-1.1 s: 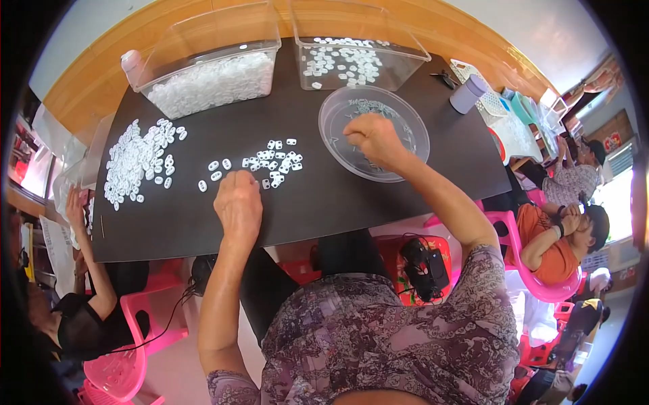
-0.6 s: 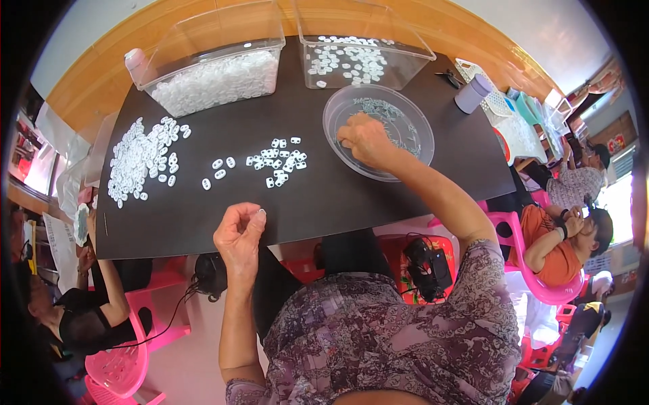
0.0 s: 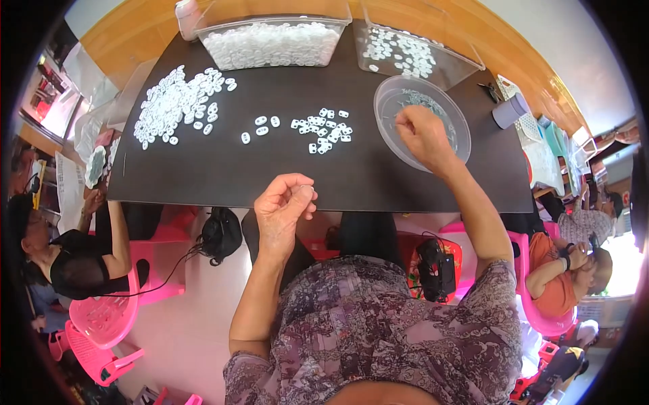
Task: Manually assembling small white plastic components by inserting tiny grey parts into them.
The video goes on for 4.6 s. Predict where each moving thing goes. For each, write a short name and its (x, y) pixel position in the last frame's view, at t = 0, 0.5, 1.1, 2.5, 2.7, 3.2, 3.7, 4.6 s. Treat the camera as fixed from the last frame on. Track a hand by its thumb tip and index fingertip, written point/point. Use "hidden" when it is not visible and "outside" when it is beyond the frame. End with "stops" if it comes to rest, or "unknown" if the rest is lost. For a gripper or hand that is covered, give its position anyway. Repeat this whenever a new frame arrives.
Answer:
small white rectangular plastic piece: (302, 186) (304, 196) (302, 202) (285, 196) (285, 197) (267, 194) (247, 197) (269, 193)
tiny grey pin: hidden (311, 191) (308, 201) (288, 197) (288, 197) (272, 195) (251, 193) (274, 190)
white oval plastic cap: (245, 138) (245, 138) (245, 138) (245, 138) (245, 138) (245, 138) (258, 152) (285, 183)
left hand: (309, 187)/(310, 183) (307, 199)/(305, 189) (301, 202)/(303, 199) (284, 199)/(286, 196) (282, 198)/(286, 195) (265, 194)/(268, 190) (244, 197)/(246, 192) (269, 196)/(267, 184)
right hand: (401, 126)/(404, 123) (322, 192)/(319, 186) (313, 201)/(311, 190) (297, 191)/(296, 192) (295, 193)/(296, 192) (278, 184)/(281, 182) (254, 141)/(251, 138) (288, 180)/(285, 176)

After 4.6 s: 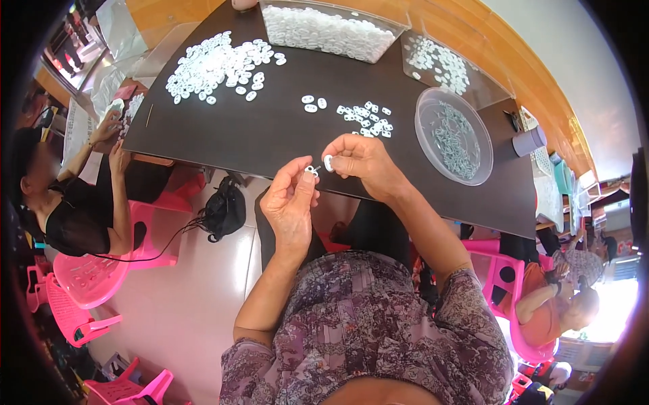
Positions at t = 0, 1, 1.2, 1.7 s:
small white rectangular plastic piece: (310, 170) (324, 181) stops
tiny grey pin: (316, 168) (327, 179) (326, 178) hidden
left hand: (311, 172)/(309, 160) (323, 181)/(323, 172) (324, 181)/(322, 170) (329, 182)/(324, 166)
right hand: (331, 161)/(326, 157) (336, 169)/(330, 166) (336, 170)/(330, 168) (339, 173)/(333, 169)

